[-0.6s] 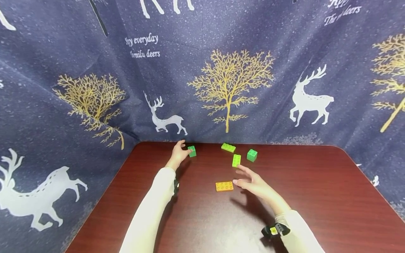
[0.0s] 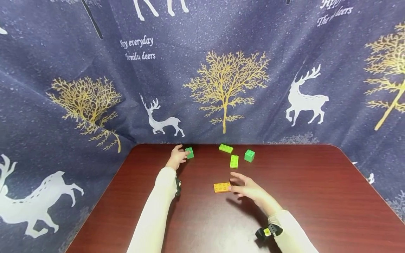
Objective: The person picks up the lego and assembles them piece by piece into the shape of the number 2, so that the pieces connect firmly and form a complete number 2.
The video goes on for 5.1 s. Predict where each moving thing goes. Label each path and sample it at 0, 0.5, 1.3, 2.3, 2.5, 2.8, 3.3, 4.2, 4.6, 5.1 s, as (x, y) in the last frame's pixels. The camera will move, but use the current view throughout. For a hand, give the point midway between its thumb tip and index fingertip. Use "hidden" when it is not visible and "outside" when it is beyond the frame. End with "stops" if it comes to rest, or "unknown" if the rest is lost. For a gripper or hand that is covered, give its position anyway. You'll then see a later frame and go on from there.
green square lego brick: (189, 153) (190, 153) (191, 153) (193, 156) (195, 157) (200, 158) (209, 163) (218, 177) (220, 180) (221, 180)
left hand: (184, 148) (186, 151) (189, 152) (190, 155) (192, 156) (197, 157) (206, 163) (217, 176) (219, 179) (221, 180)
right hand: (230, 181) (226, 186) (225, 188) (230, 188) stops

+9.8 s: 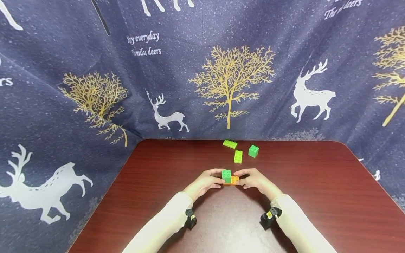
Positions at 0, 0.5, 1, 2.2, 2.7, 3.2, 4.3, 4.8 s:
right hand: (235, 180) (236, 178) (238, 174) (238, 158) stops

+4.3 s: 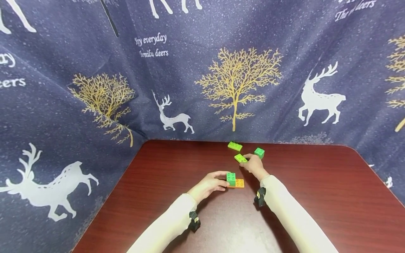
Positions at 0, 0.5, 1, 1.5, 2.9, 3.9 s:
lime flat lego plate: (240, 159) (242, 159) (243, 159) (245, 161) (240, 172) (236, 174)
right hand: (242, 161) (243, 161) (244, 161) (245, 162) (240, 173) (235, 175)

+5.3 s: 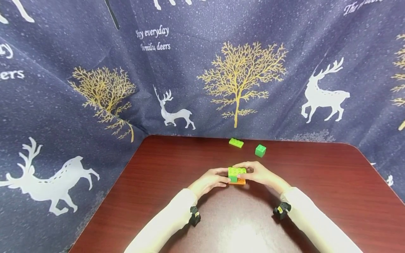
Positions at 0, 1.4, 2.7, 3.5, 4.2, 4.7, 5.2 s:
right hand: (236, 172) (235, 174) (236, 176) (241, 166) (265, 146) (265, 147) (263, 149)

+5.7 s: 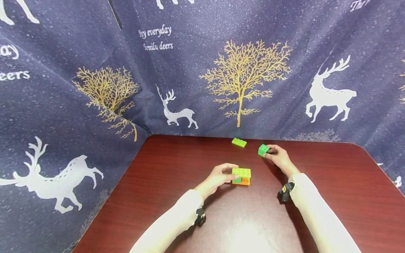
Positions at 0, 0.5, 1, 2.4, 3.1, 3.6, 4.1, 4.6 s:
green square lego brick: (263, 150) (264, 149) (265, 150) (256, 155) (253, 164) (250, 166) (247, 168) (247, 168)
right hand: (265, 151) (267, 150) (267, 149) (259, 155) (254, 163) (252, 165) (249, 167) (249, 167)

